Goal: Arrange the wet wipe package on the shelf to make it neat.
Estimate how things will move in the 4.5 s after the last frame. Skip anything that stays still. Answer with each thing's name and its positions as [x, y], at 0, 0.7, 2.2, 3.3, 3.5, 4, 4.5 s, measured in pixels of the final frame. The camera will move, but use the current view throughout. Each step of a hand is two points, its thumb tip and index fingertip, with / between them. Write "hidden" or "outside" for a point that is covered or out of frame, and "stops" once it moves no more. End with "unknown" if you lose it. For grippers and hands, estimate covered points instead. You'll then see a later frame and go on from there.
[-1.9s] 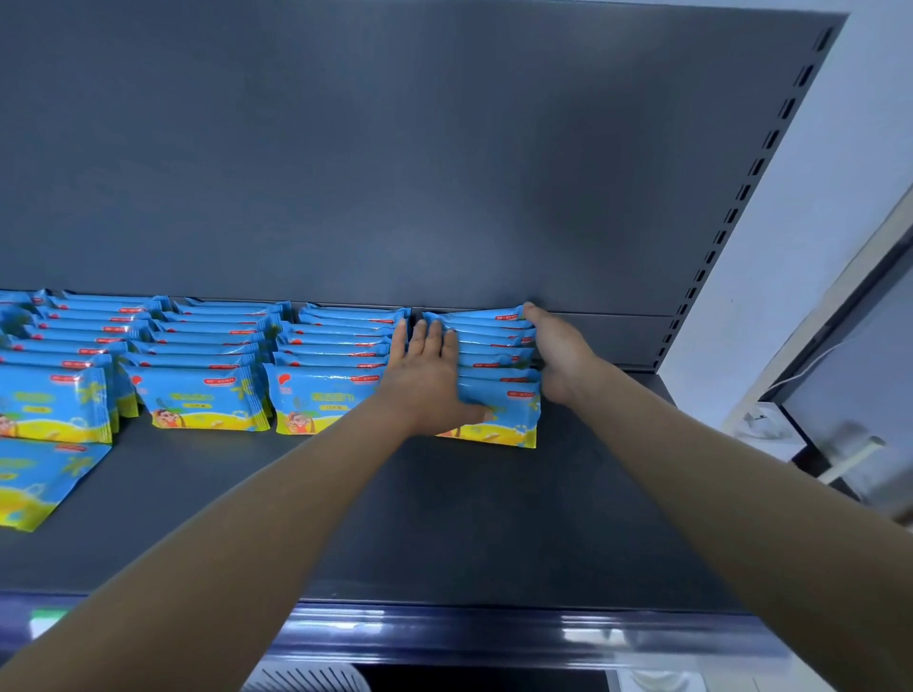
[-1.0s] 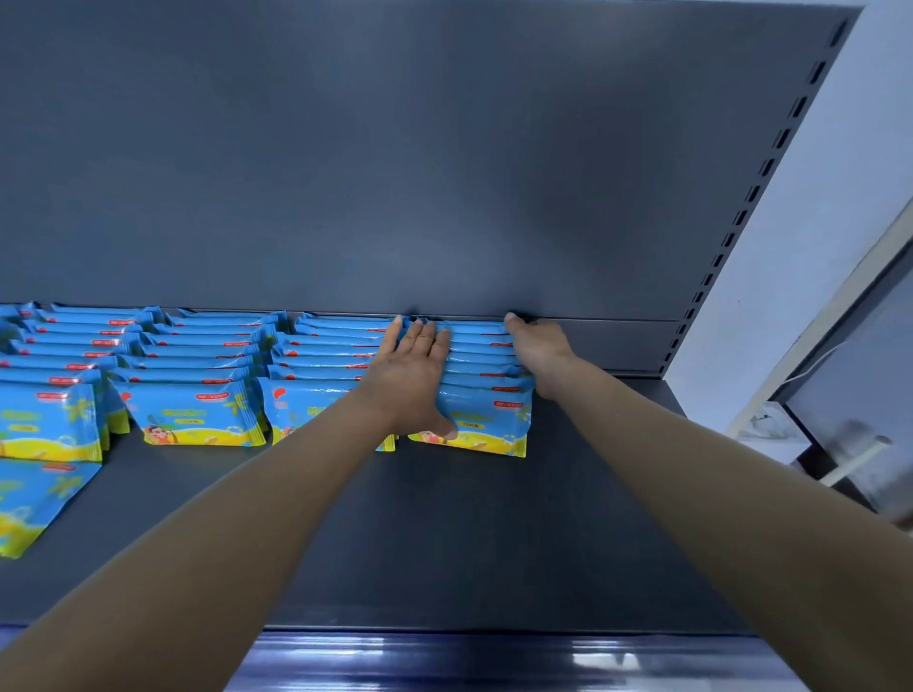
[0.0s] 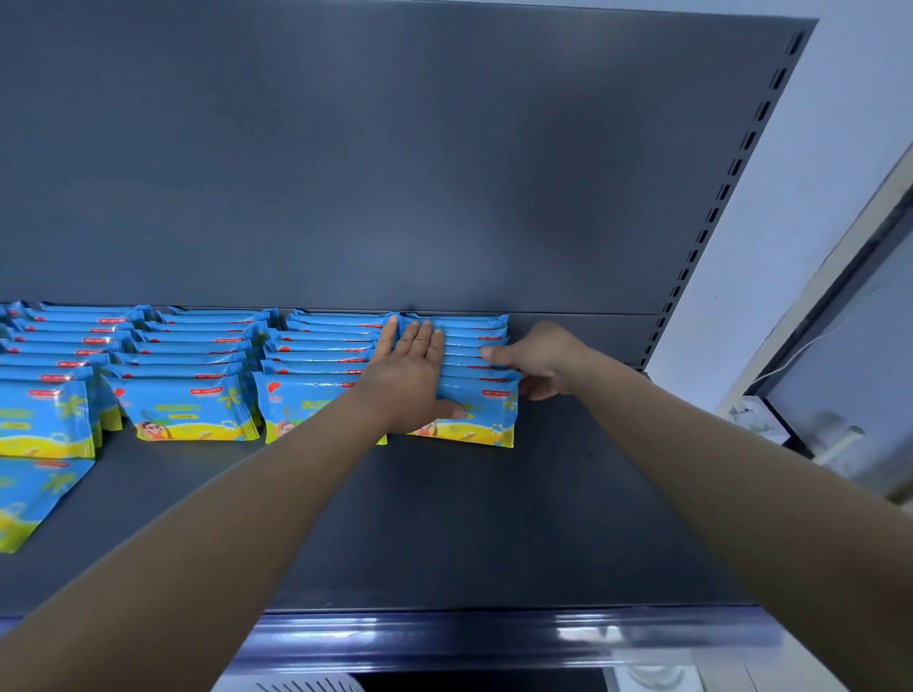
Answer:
left hand: [468, 402]/[442, 320] [463, 410]/[432, 324] [317, 424]/[299, 329] [320, 409]/[302, 323] [320, 410]/[304, 323] [317, 411]/[297, 323] [316, 411]/[291, 322]
right hand: [478, 354]/[500, 359] [488, 360]/[492, 369] [422, 415]/[421, 335] [387, 344]/[382, 338] [383, 346]/[383, 356] [398, 321]/[387, 331] [405, 328]/[405, 337]

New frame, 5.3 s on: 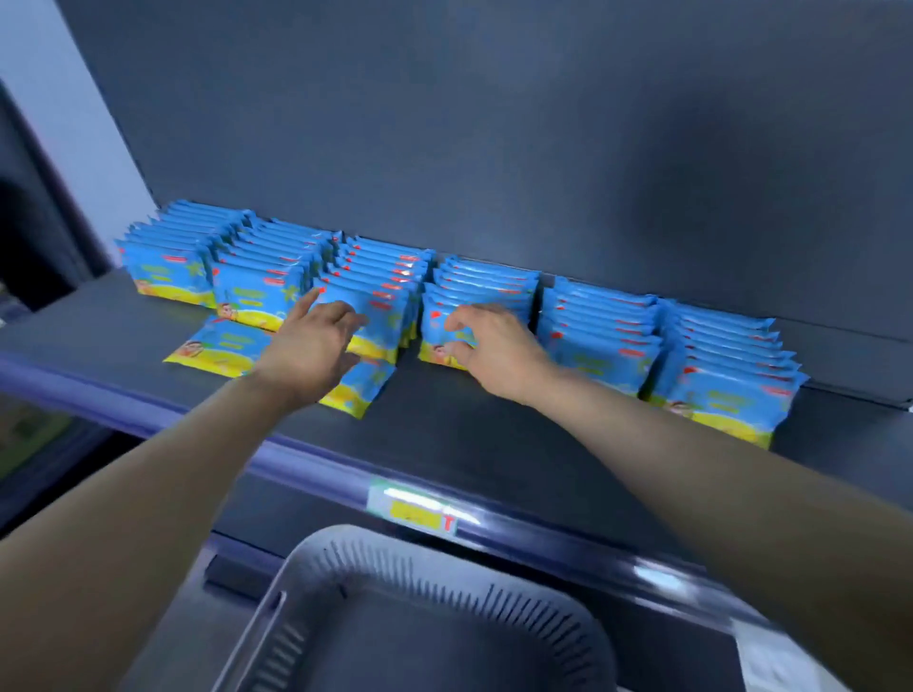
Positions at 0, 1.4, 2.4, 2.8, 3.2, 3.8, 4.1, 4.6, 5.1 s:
blue and yellow wet wipe pack: [351, 385] [329, 361] [344, 325] [338, 326] [336, 327] [392, 349] [473, 355] [465, 347] [465, 348]
blue and yellow wet wipe pack: [225, 347] [266, 370] [274, 313] [279, 315] [262, 310] [251, 311] stops
left hand: [358, 353]/[364, 312] [238, 366]/[258, 335] [246, 302]/[266, 265] [256, 314]/[273, 262] [275, 319]/[291, 267] [324, 319]/[354, 285] [341, 319]/[368, 276] [353, 332]/[368, 280] [354, 349]/[364, 282]
right hand: [450, 341]/[446, 327] [356, 380]/[371, 328] [371, 332]/[381, 287] [364, 333]/[377, 279] [365, 347]/[374, 280] [428, 347]/[420, 323] [502, 352]/[501, 331] [471, 352]/[505, 314] [475, 362]/[506, 323]

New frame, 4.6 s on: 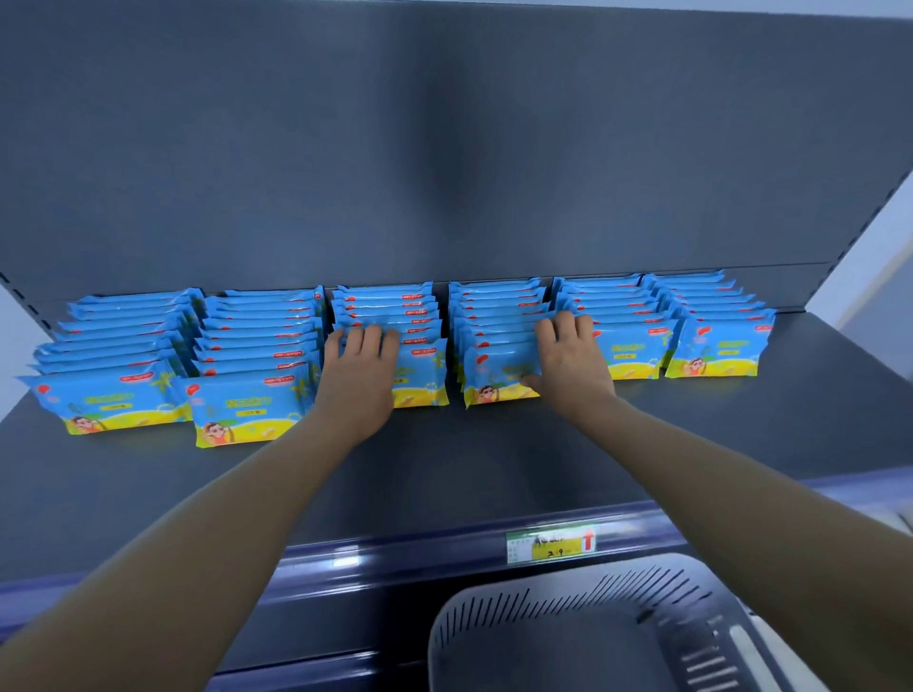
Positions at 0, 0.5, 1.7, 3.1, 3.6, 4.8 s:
blue and yellow wet wipe pack: [248, 408] [248, 408] [248, 408] [259, 405] [285, 392] [287, 396]
left hand: [390, 393]/[389, 334] [392, 409]/[383, 337] [402, 397]/[391, 326] [311, 417]/[298, 329] [261, 405]/[252, 330] [265, 406]/[256, 331]
right hand: [519, 374]/[540, 328] [526, 382]/[545, 337] [521, 391]/[531, 332] [430, 404]/[421, 349] [401, 384]/[381, 327] [300, 393]/[318, 360]

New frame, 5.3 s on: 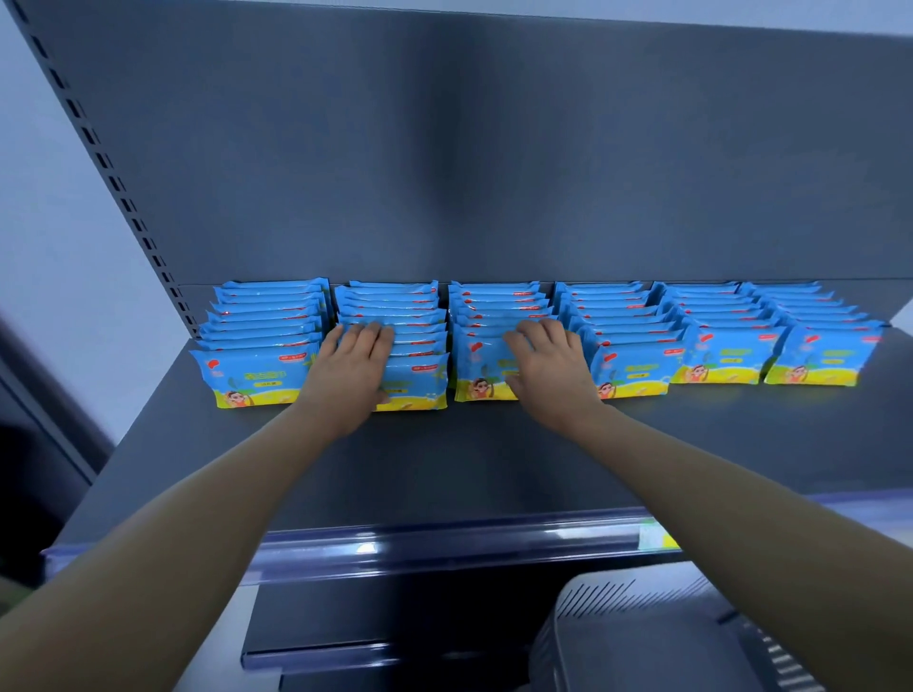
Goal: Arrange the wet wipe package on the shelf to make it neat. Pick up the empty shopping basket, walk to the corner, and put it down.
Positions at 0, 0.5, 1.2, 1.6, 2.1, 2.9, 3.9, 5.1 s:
gray plastic shopping basket: [656, 639] [656, 639] [656, 639] [656, 639] [656, 639] [656, 639] [656, 639] [635, 665]
blue and yellow wet wipe pack: [631, 368] [631, 368] [631, 368] [631, 368] [631, 368] [631, 368] [610, 373] [560, 337]
blue and yellow wet wipe pack: [402, 382] [403, 382] [414, 381] [498, 376] [508, 379] [518, 375] [535, 371] [560, 399]
left hand: [389, 388]/[387, 319] [395, 390]/[388, 316] [419, 383]/[410, 350] [505, 378]/[494, 345] [447, 388]/[442, 306] [499, 381]/[488, 313] [523, 400]/[525, 318] outside/[562, 677]
right hand: [512, 373]/[510, 334] [532, 391]/[518, 331] [526, 396]/[526, 327] [537, 400]/[542, 328] [537, 388]/[537, 330] [562, 385]/[562, 329] [639, 381]/[645, 334] [879, 664]/[879, 615]

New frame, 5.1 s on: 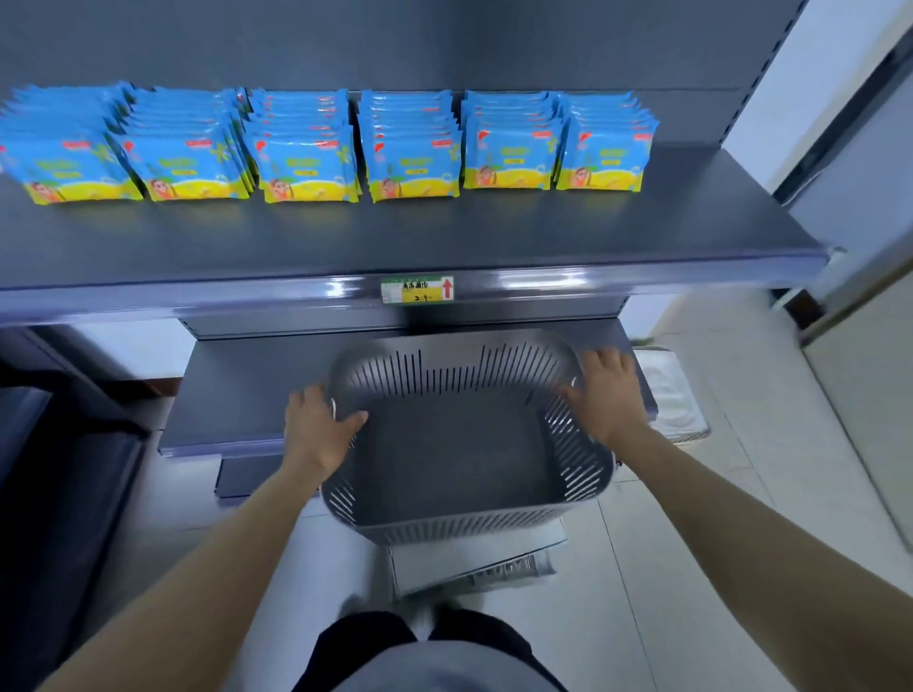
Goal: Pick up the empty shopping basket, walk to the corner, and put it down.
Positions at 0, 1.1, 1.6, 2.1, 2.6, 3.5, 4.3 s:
gray plastic shopping basket: [464, 439] [709, 533] outside outside outside outside outside
left hand: [361, 415]/[327, 397] [616, 396]/[625, 422] outside outside outside outside outside
right hand: [564, 382]/[582, 354] outside outside unknown

